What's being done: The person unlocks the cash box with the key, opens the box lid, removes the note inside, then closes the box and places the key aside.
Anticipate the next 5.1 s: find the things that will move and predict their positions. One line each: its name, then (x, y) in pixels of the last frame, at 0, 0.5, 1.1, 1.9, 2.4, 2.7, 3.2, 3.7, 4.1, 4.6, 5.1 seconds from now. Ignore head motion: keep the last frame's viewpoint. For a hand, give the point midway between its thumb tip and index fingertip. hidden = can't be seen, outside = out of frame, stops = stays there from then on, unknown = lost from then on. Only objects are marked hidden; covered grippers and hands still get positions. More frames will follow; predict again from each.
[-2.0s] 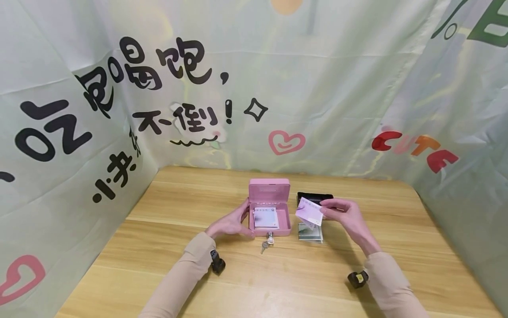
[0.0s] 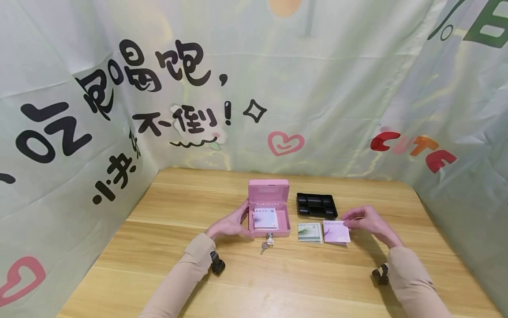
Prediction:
right hand: (348, 224) (345, 225) (345, 227) (346, 226) (344, 214) (336, 211) (318, 214) (297, 218) (280, 219) (271, 221) (270, 223)

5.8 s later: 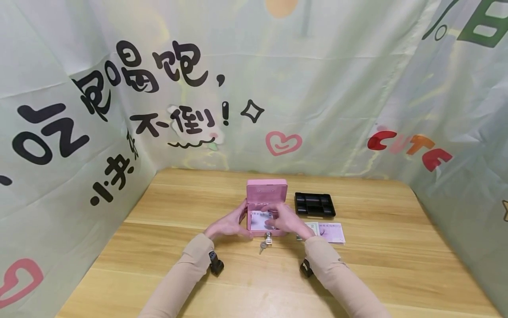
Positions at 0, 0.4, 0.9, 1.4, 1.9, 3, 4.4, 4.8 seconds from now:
pale blue folded banknote: (262, 220) (262, 220) (261, 220) (262, 219) (263, 219) (271, 212) (316, 213) (327, 213)
right hand: (268, 219) (267, 219) (267, 219) (268, 217) (272, 212) (284, 207) (331, 208) (342, 210)

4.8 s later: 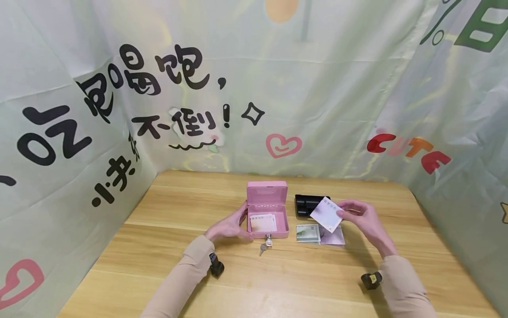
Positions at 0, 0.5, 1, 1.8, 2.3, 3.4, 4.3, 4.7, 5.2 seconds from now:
pale blue folded banknote: (327, 215) (343, 216) (351, 221) (359, 229) (358, 233) stops
right hand: (342, 211) (357, 213) (366, 216) (370, 221) (367, 225) (363, 226) (364, 218) (353, 215) (337, 213)

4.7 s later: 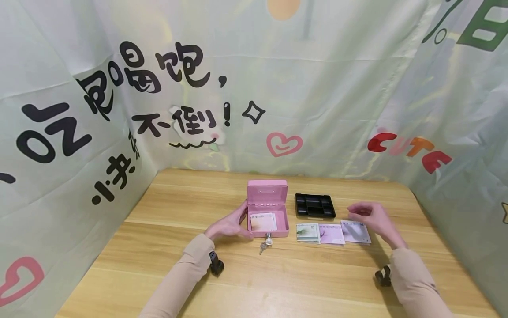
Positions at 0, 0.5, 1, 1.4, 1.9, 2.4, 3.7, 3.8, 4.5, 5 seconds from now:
right hand: (353, 214) (337, 212) (322, 213) (310, 212) (297, 214) (285, 215) (268, 219) (268, 220) (269, 218) (271, 217)

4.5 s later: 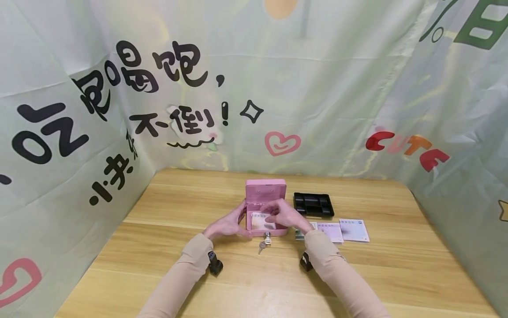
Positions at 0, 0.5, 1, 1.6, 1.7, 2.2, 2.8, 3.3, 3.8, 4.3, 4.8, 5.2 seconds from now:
peach-orange folded banknote: (263, 221) (263, 220) (264, 219) (268, 210) (269, 210) (277, 210) (295, 212) (314, 216) (332, 216) (352, 217) (366, 220) (375, 221)
right hand: (267, 218) (269, 216) (270, 214) (276, 205) (277, 204) (286, 205) (308, 208) (325, 212) (345, 213) (366, 215) (380, 217) (388, 217)

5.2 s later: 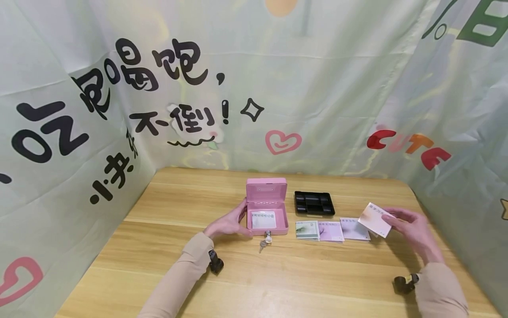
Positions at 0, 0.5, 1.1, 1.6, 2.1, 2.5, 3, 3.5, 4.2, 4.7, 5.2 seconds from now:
peach-orange folded banknote: (376, 220) (384, 224) (385, 228) (383, 230) stops
right hand: (389, 216) (391, 217) (392, 220) (389, 221) (389, 222) (388, 221) (378, 213) (332, 208) (283, 210) (270, 213) (269, 216)

